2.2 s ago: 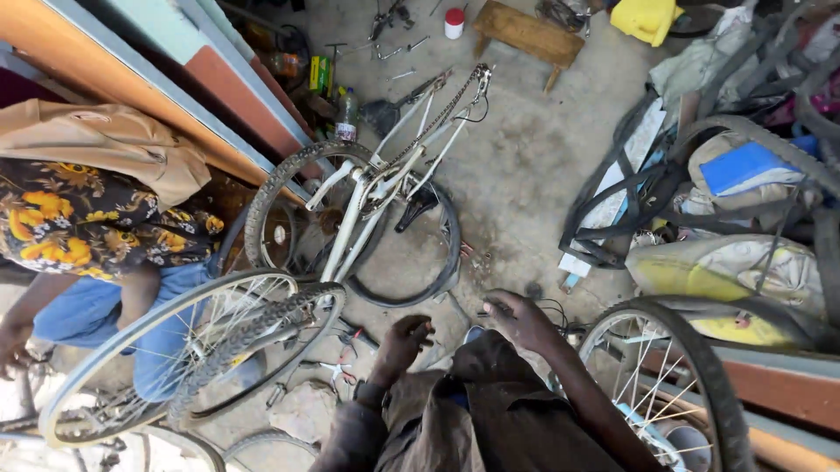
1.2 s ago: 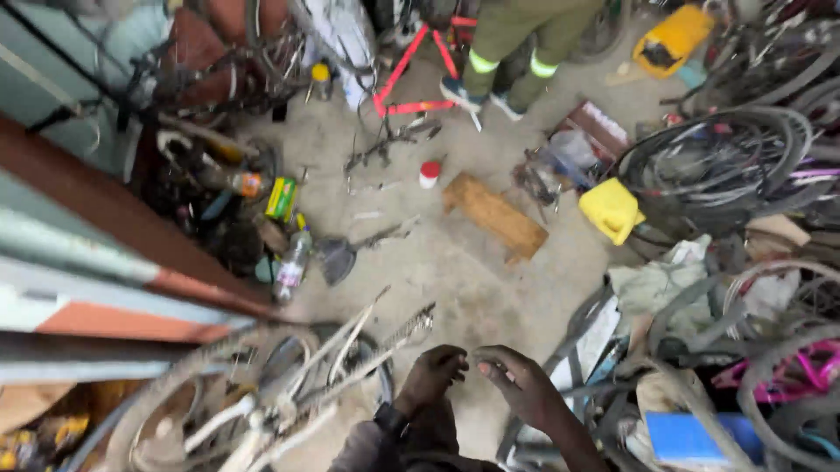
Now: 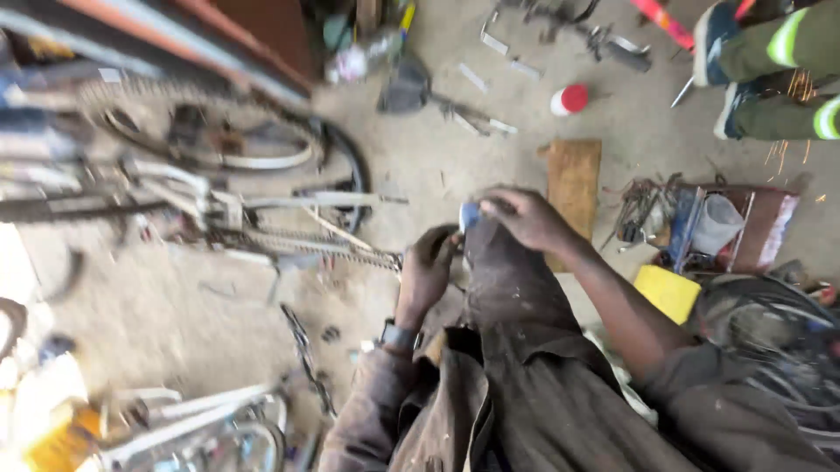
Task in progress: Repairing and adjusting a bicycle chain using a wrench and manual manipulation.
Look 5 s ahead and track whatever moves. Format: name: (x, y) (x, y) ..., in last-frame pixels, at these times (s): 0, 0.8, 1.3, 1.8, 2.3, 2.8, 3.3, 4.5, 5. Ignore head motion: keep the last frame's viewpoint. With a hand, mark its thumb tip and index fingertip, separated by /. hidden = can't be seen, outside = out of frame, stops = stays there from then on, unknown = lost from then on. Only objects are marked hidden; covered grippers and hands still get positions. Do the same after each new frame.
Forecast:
silver ring wrench: (466, 118) (466, 118) (460, 128) (447, 124) (439, 97) (365, 350) outside (45, 463) outside
left hand: (458, 233)/(459, 223) (514, 149)/(510, 155) unknown
right hand: (480, 203)/(479, 195) (471, 140)/(478, 134) (469, 135)/(473, 132) (447, 129)/(448, 131) (447, 105)/(443, 112) (396, 356)/(382, 353) outside outside outside

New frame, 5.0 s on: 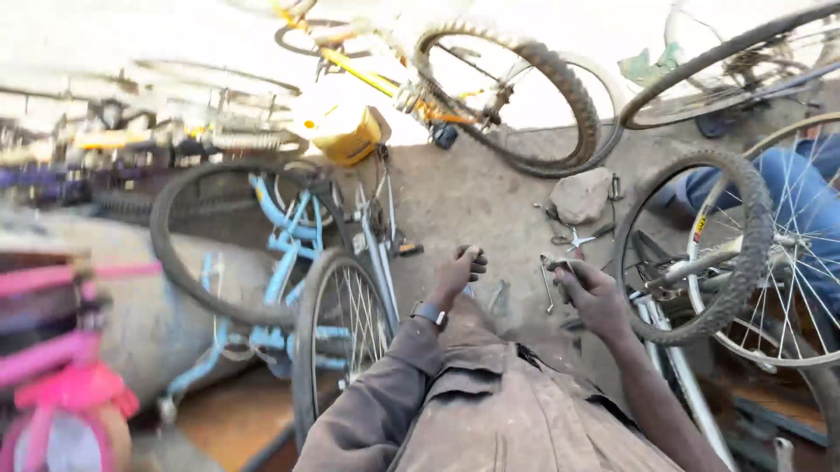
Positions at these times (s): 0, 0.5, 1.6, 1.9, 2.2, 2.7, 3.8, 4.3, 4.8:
silver ring wrench: (562, 266) (525, 117) (464, 53) (453, 72) (448, 86) (451, 132) (459, 102) (463, 101) (467, 101)
left hand: (478, 250)/(482, 253) (441, 124)/(440, 132) (405, 25)/(427, 22) (406, 39)/(427, 30) (403, 49)/(421, 37) (402, 43)/(423, 34) stops
right hand: (561, 273)/(561, 278) (525, 119)/(522, 119) (459, 48)/(466, 57) (448, 68)/(452, 72) (444, 81)/(447, 86) (449, 124)/(451, 135) (457, 97)/(472, 107) (480, 152)/(485, 153) (450, 91)/(457, 103)

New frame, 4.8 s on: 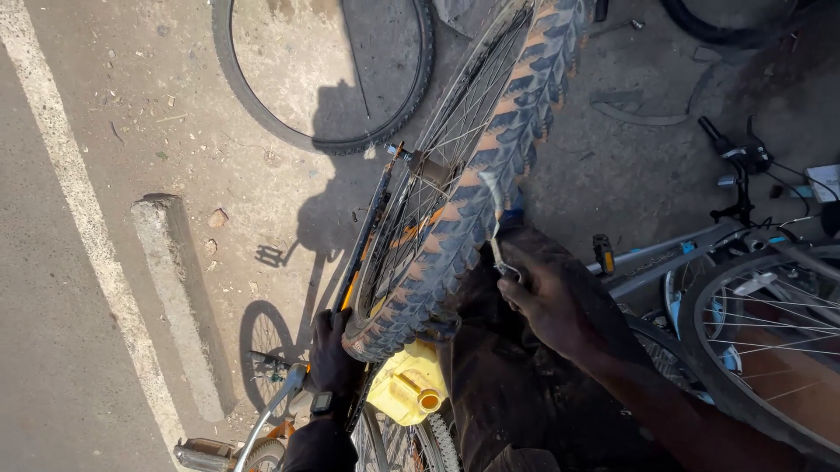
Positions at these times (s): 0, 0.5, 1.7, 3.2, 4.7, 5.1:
silver ring wrench: (496, 236) hidden hidden hidden hidden (486, 278)
left hand: (361, 340)/(350, 311) (361, 337)/(349, 309) (352, 322)/(345, 301) (362, 312)/(348, 303) (365, 322)/(353, 309) (368, 315)/(354, 299)
right hand: (499, 279)/(494, 252) (506, 176)/(510, 170) (468, 250)/(468, 236) (540, 164)/(534, 169) (543, 108)/(557, 102) (488, 263)/(479, 276)

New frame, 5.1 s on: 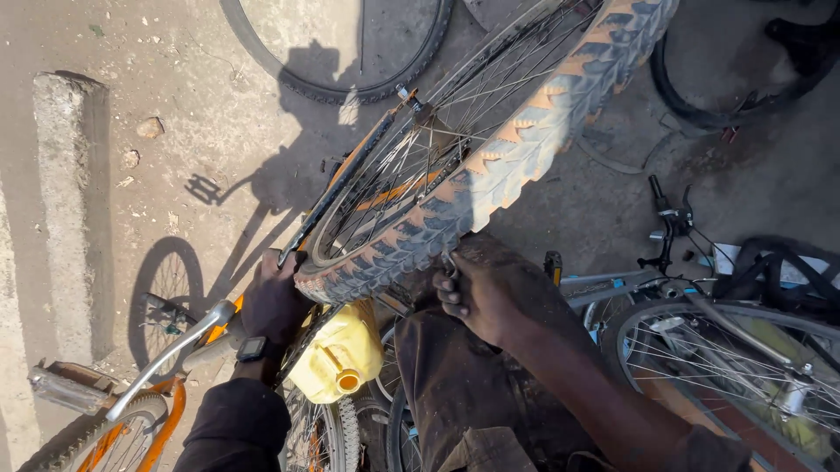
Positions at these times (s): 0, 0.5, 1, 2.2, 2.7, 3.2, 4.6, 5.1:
silver ring wrench: (449, 262) (513, 190) (576, 118) hidden (561, 114) (559, 115) (564, 130) (567, 130)
left hand: (310, 274)/(297, 254) (307, 286)/(305, 254) (310, 288)/(296, 259) (317, 281)/(302, 256) (304, 280)/(291, 259) (261, 312)/(273, 267) (312, 277)/(295, 262) (316, 286)/(298, 264)
right hand: (454, 248)/(442, 259) (587, 79)/(586, 82) (571, 108)/(576, 113) (568, 121)/(584, 131) (559, 116)/(577, 138) (542, 126)/(569, 124) (553, 134)/(563, 130) (556, 130)/(562, 127)

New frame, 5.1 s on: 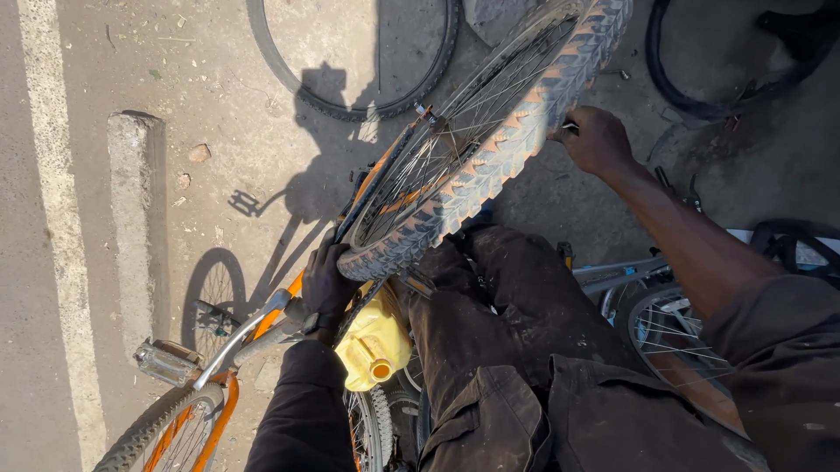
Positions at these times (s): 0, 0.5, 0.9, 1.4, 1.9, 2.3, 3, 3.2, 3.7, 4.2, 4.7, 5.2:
silver ring wrench: (567, 126) (570, 119) (564, 166) (500, 228) (513, 230) (512, 242) (533, 221) (510, 216) (500, 204) stops
left hand: (363, 268)/(349, 249) (365, 271)/(350, 248) (322, 291)/(317, 269) (335, 291)/(330, 283) (323, 317)/(325, 293) (333, 296)/(324, 292) (371, 267)/(351, 245) (370, 266)/(353, 248) (368, 267)/(351, 247) (367, 267)/(352, 246) (367, 267)/(352, 244) (371, 280)/(353, 249)
right hand: (558, 126)/(564, 124) (560, 120)/(568, 123) (574, 160)/(588, 155) (521, 221)/(524, 221) (531, 226)/(535, 226) (533, 238)/(535, 237) (542, 251)/(539, 245) (515, 244)/(513, 236) (505, 216)/(504, 211) (487, 214)/(488, 206) (487, 212)/(479, 214) (492, 221)/(499, 212)

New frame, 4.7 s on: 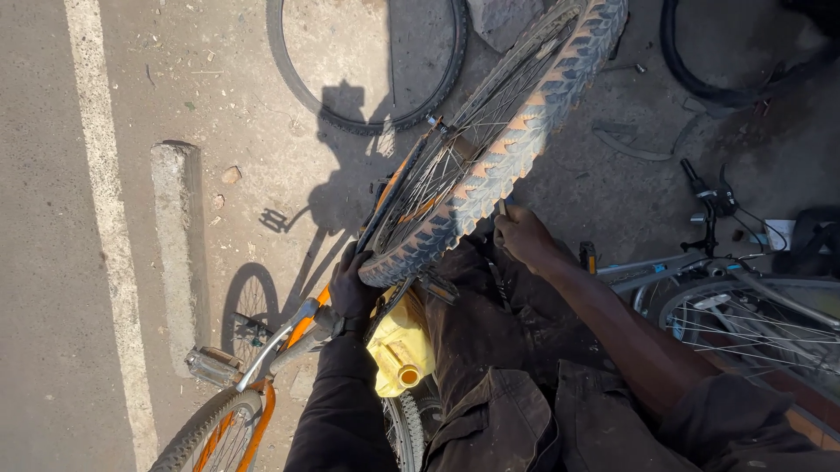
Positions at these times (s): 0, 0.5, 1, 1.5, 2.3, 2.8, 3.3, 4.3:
silver ring wrench: (503, 210) (507, 211) (569, 223) (778, 35) outside outside outside outside
left hand: (385, 275)/(370, 254) (389, 287)/(371, 259) (425, 295)/(405, 264) (509, 303)/(493, 291) (442, 269)/(450, 228) (493, 206)/(509, 142) (531, 156)/(540, 94) (555, 105)/(574, 51)
right hand: (497, 216)/(490, 218) (503, 224)/(510, 215) (571, 238)/(578, 226) (731, 106)/(729, 96) outside outside outside outside

